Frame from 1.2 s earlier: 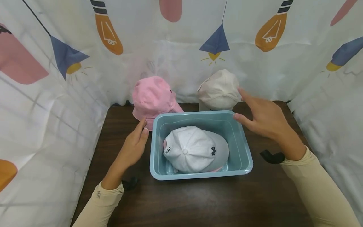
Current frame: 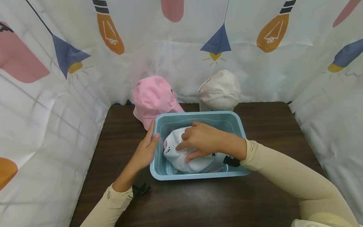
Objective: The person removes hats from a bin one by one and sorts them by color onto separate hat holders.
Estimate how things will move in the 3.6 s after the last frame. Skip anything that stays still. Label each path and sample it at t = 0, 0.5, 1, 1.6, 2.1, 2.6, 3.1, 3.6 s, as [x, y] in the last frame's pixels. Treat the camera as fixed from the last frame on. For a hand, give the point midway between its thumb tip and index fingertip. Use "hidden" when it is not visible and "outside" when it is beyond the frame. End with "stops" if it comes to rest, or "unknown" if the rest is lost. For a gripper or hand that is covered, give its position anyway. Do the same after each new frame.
white baseball cap: [193, 151] [193, 151] [194, 150] [197, 148] [199, 143] [205, 129] [216, 111] [231, 82]
right hand: [176, 158] [179, 156] [187, 149] [199, 142] [209, 133] [220, 114] [237, 87] [257, 46]

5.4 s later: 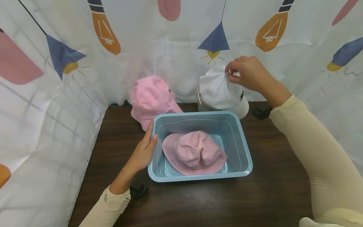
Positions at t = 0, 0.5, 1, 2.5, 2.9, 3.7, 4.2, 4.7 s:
left hand: [148, 128] [148, 126] [172, 97] [188, 87] [188, 86] [164, 91] [149, 123] [151, 126]
right hand: [225, 73] [226, 77] [255, 71] [237, 114] [235, 113] [242, 84] [200, 127] [193, 146]

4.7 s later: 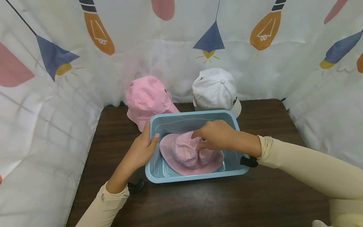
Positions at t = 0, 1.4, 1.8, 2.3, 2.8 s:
pink bucket hat: [192, 153] [192, 144] [188, 131] [172, 99] [155, 76]
right hand: [190, 146] [194, 126] [192, 107] [177, 69] [153, 43]

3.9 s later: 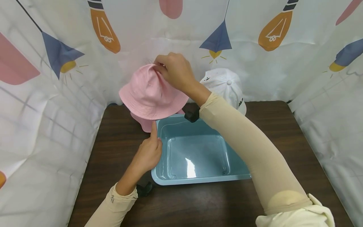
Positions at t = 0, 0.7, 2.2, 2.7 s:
left hand: [151, 128] [136, 120] [120, 101] [123, 110]
right hand: [147, 65] [156, 59] [174, 104] [174, 110]

